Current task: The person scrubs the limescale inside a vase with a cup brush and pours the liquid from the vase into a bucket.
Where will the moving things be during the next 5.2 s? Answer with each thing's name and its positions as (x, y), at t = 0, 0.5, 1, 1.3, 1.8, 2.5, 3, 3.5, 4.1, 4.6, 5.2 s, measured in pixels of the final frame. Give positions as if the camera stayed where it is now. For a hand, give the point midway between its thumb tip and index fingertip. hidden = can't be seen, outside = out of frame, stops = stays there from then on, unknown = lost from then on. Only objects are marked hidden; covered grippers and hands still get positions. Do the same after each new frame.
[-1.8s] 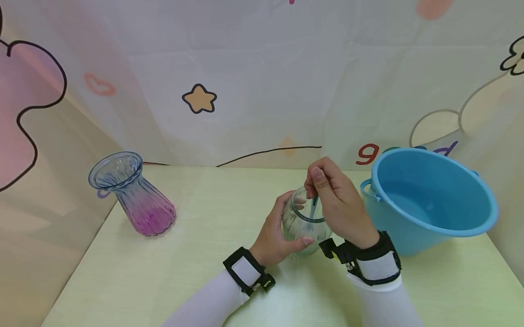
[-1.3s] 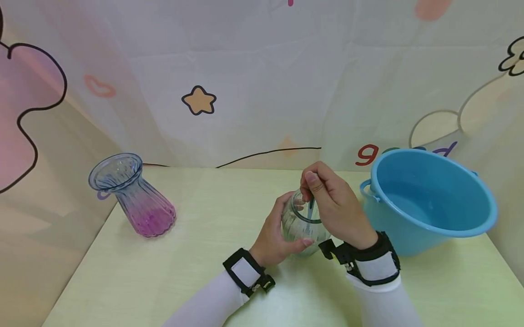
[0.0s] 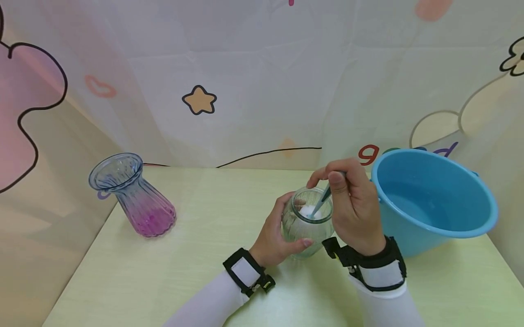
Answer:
blue cup brush with white sponge head: (321, 202) (318, 202) (314, 204) (312, 204) (308, 207) (308, 208) (316, 207) (323, 205) (334, 198) (340, 197) (346, 197)
right hand: (325, 175) (323, 171) (317, 170) (310, 174) (305, 180) (300, 187) (310, 185) (328, 177) (357, 170) (370, 174) (384, 181)

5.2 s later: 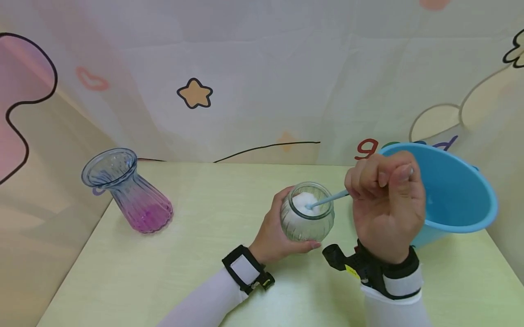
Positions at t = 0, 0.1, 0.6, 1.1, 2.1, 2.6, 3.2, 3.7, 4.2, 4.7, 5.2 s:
blue cup brush with white sponge head: (344, 193) (346, 193) (353, 194) (356, 198) (380, 206) (381, 207) (381, 209) (362, 218) (358, 222) (355, 228) (361, 234)
right hand: (384, 177) (387, 179) (404, 183) (414, 188) (493, 230) unknown

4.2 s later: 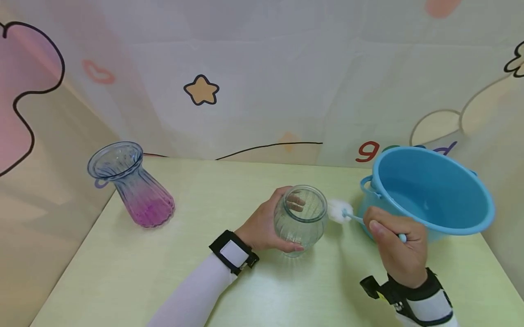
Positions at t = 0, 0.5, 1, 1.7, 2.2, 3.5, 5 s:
blue cup brush with white sponge head: (361, 221) (357, 227) (362, 234) (369, 245) (373, 250) (372, 255) (373, 256)
right hand: (365, 223) (363, 236) (370, 242) (388, 253) (391, 268) (387, 275) (309, 216)

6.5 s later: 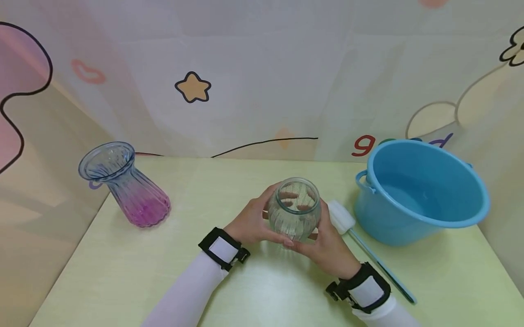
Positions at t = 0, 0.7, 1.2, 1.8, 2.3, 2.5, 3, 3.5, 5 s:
clear ribbed glass vase: (294, 213) (294, 214) (292, 213) (271, 193) (239, 183) (226, 178) (198, 162) (186, 161) (172, 158)
left hand: (293, 209) (292, 211) (288, 210) (265, 194) (236, 185) (225, 182) (199, 167) (190, 163) (183, 163)
right hand: (298, 213) (297, 216) (294, 213) (276, 195) (249, 185) (239, 180) (215, 165) (205, 163) (202, 165)

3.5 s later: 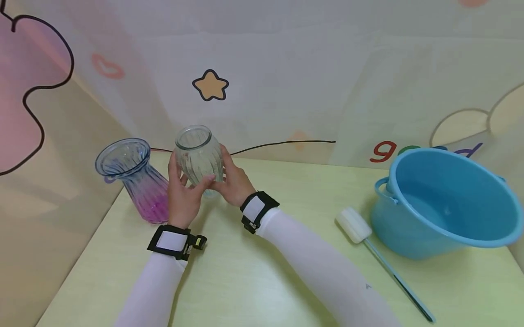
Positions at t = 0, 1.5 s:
clear ribbed glass vase: (201, 160) (187, 156)

